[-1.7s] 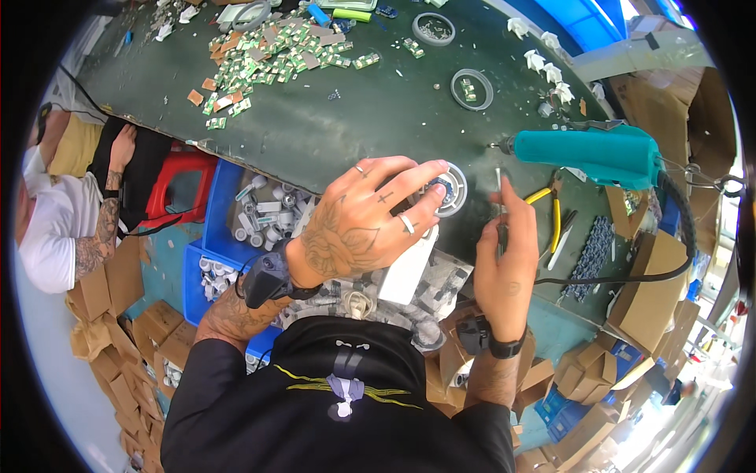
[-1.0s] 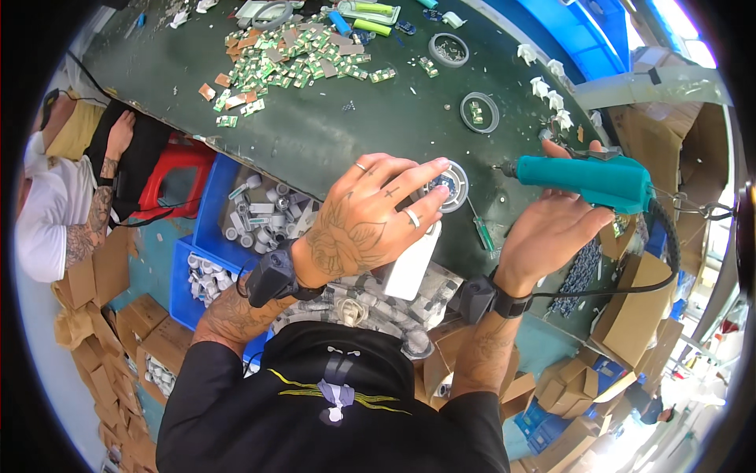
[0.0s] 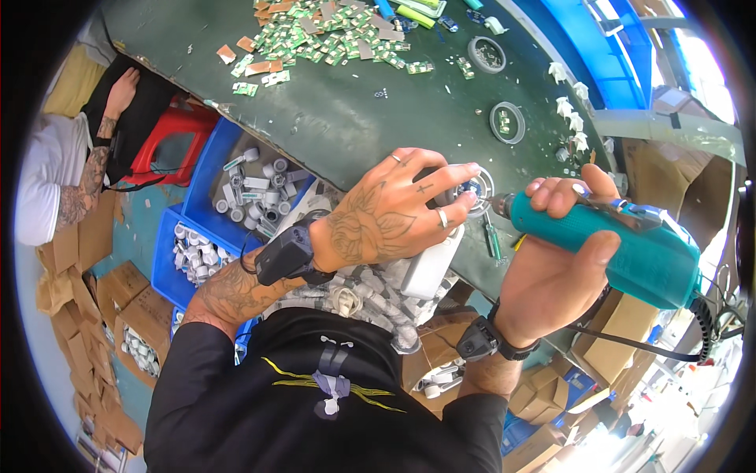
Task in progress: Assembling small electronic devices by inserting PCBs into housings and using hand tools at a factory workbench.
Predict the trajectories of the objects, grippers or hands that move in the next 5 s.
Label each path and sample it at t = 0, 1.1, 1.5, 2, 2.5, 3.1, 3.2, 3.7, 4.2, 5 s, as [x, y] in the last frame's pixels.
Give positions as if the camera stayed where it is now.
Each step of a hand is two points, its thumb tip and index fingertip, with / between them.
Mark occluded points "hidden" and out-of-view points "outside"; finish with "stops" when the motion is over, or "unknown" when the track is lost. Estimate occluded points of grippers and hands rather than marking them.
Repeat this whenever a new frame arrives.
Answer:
white handheld fan with exposed circuit board: [449, 227] [446, 228] [448, 229] [481, 248] [477, 350] [456, 344] [456, 342] [469, 345] [493, 361] [470, 234]
teal electric screwdriver: [605, 242] [598, 236] [598, 226] [606, 225] stops
left hand: [444, 219]/[470, 201] [440, 219]/[466, 196] [450, 221]/[471, 159] [467, 269]/[484, 175] [384, 101]/[390, 73] [381, 101]/[385, 85] [381, 101]/[385, 85] [382, 102]/[385, 86] [385, 113]/[389, 100] [410, 150]/[414, 135]
right hand: [620, 252]/[587, 165] [588, 244]/[574, 179] [576, 212]/[594, 196] [441, 276]/[452, 243] [424, 404]/[469, 351] [404, 404]/[437, 357] [405, 404]/[433, 356] [410, 412]/[441, 360] [449, 401]/[493, 350] [450, 281]/[433, 224]

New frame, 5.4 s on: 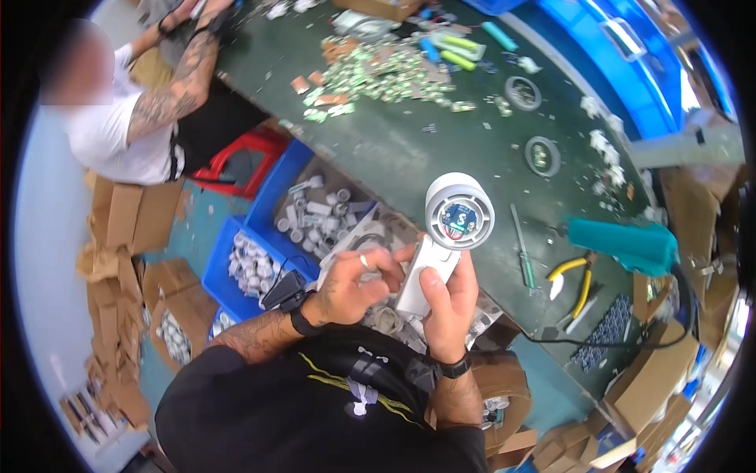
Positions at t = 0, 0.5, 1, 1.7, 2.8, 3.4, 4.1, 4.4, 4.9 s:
white handheld fan with exposed circuit board: [444, 241] [366, 243] [331, 222] hidden hidden hidden hidden hidden hidden
white handheld fan with black face: hidden hidden hidden hidden [499, 425] [443, 241] [475, 182] [470, 176] [480, 180]
small green-handled screwdriver: [523, 254] [523, 254] [523, 254] [523, 254] [523, 254] [523, 254] [523, 254] [525, 244] [497, 233]
left hand: [390, 276]/[393, 263] [378, 311]/[376, 279] [336, 260]/[349, 261] [309, 212]/[313, 210] [421, 304]/[429, 298] [430, 262]/[453, 234] [461, 195]/[480, 171] [457, 190]/[476, 166] [468, 183]/[492, 189]
right hand: [425, 269]/[424, 234] [357, 271]/[352, 253] [376, 263]/[382, 230] [443, 351]/[445, 338] [497, 432]/[519, 425] [499, 281]/[554, 244] [505, 239]/[517, 223] [522, 245]/[532, 240] [502, 243]/[504, 239]

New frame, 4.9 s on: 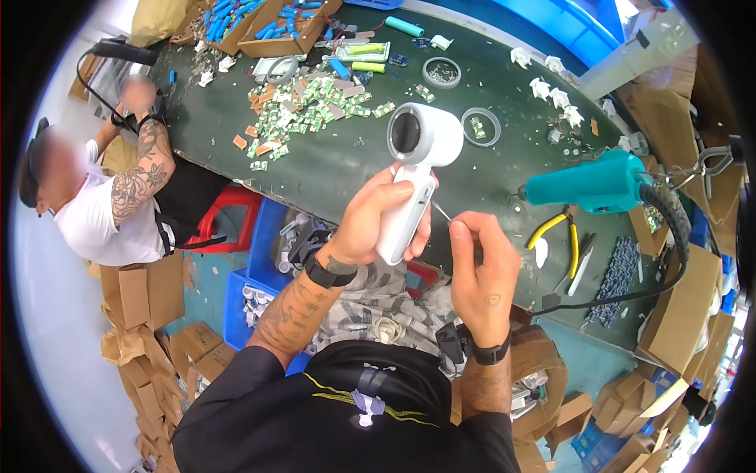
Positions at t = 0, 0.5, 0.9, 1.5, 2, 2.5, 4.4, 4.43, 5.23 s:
white handheld fan with black face: [416, 175] [425, 182] [428, 198] [408, 174] [419, 182] [427, 180] [460, 221] [459, 223] [443, 186]
small green-handled screwdriver: [449, 220] [444, 216] [446, 233] [454, 321] hidden hidden hidden hidden hidden
grey plastic trim strip: [410, 225] [417, 234] [401, 248] [475, 334] [505, 342] hidden hidden hidden hidden
grey plastic trim strip: hidden hidden hidden hidden hidden hidden [417, 262] [417, 263] [481, 356]
left hand: [402, 182]/[433, 178] [415, 190]/[439, 197] [413, 195]/[435, 207] [400, 172]/[426, 179] [407, 183]/[431, 185] [393, 161]/[448, 182] [407, 217]/[461, 200] [405, 214]/[461, 201] [418, 202]/[446, 195]
right hand: [458, 228]/[459, 224] [443, 220]/[448, 222] [421, 220]/[439, 242] [455, 319]/[475, 329] [518, 345]/[519, 348] [509, 331]/[507, 329] [428, 242]/[452, 256] [427, 244]/[452, 256] [461, 348]/[487, 352]

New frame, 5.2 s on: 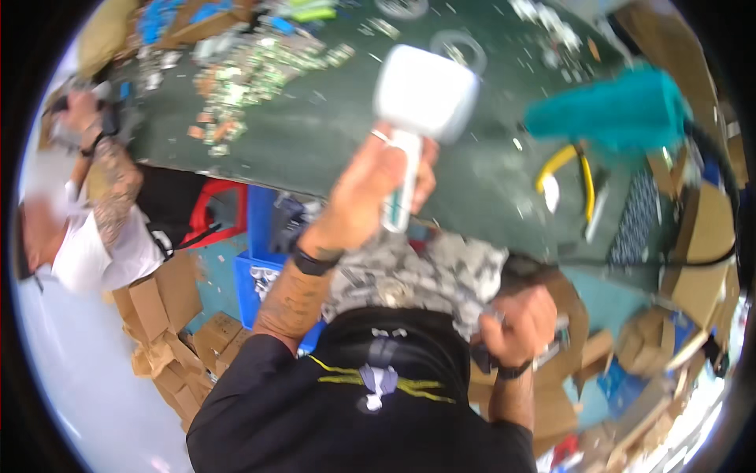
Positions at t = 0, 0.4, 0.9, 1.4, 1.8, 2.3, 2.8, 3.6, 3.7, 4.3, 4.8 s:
white handheld fan with black face: [413, 128] [385, 136] [377, 134] [378, 133] [388, 124] [403, 129] [408, 133] [425, 138] stops
teal electric screwdriver: [608, 112] [608, 112] [608, 112] [608, 112] [608, 112] [608, 112] [590, 100] [584, 291] [573, 289] [540, 270] [568, 289]
small green-handled screwdriver: hidden [512, 303] [561, 263] [632, 188] [616, 171] [604, 195] stops
grey plastic trim strip: [493, 315] [521, 281] hidden hidden hidden hidden hidden hidden hidden hidden hidden
left hand: [384, 152]/[420, 137] [383, 164]/[410, 140] [343, 134]/[415, 129] [339, 124]/[413, 127] [342, 118]/[404, 135] [393, 141]/[398, 121] [415, 161]/[428, 143] [439, 163]/[443, 143] [439, 164]/[442, 142] [440, 163]/[442, 146] [445, 166]/[442, 145]
right hand: [469, 308]/[499, 308] [528, 286]/[530, 292] [515, 288]/[509, 282] [613, 200]/[630, 177] [604, 198]/[623, 170] [624, 306]/[638, 290] [631, 149]/[602, 73] [555, 334]/[599, 185] [543, 328]/[583, 185] [484, 277]/[506, 193] [538, 293]/[561, 176]

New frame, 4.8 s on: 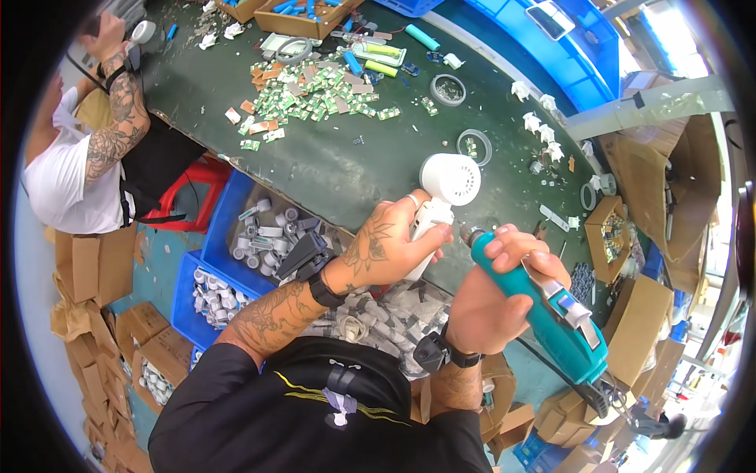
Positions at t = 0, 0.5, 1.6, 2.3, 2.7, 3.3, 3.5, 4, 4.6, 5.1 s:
white handheld fan with black face: [438, 206] [428, 187] [406, 129] [396, 144] [392, 136] [417, 152] [403, 147] [430, 171] [450, 164] [453, 163]
teal electric screwdriver: [541, 307] [550, 307] [551, 230] [558, 234] stops
left hand: [446, 231]/[444, 214] [444, 232]/[437, 194] [416, 138]/[420, 129] [408, 159]/[411, 143] [409, 152]/[413, 136] [424, 169]/[429, 154] [412, 165]/[417, 152] [435, 192]/[435, 189] [458, 190]/[453, 180] [458, 191]/[453, 183]
right hand: [522, 311]/[540, 250] [530, 312]/[547, 250] [486, 229]/[527, 206] [458, 251]/[461, 252] [535, 431]/[511, 400] [501, 450]/[484, 435] [542, 447]/[524, 421] [432, 303]/[430, 306] [568, 422]/[585, 387] [576, 464]/[621, 443]

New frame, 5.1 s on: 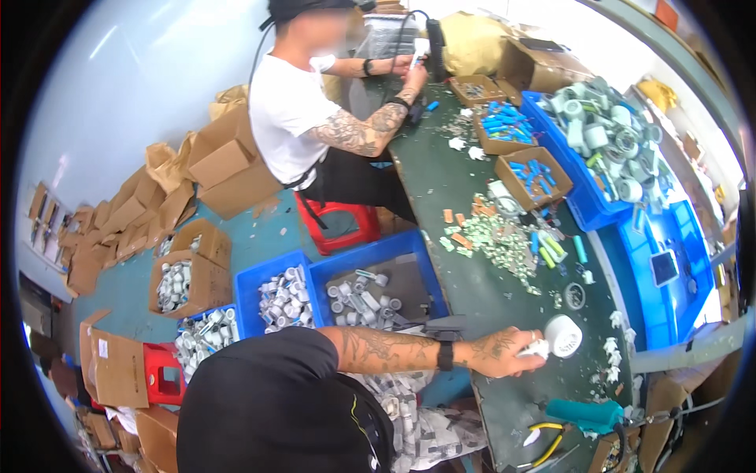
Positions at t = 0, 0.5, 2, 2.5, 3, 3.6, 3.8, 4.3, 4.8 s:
white handheld fan with black face: [548, 343] [543, 346] [538, 344] [537, 349] [534, 352] [533, 348] [537, 346] [534, 349] [539, 344]
teal electric screwdriver: [585, 415] [585, 415] [572, 428] [567, 408] [564, 402] [569, 410] [572, 420] [568, 412] [578, 417]

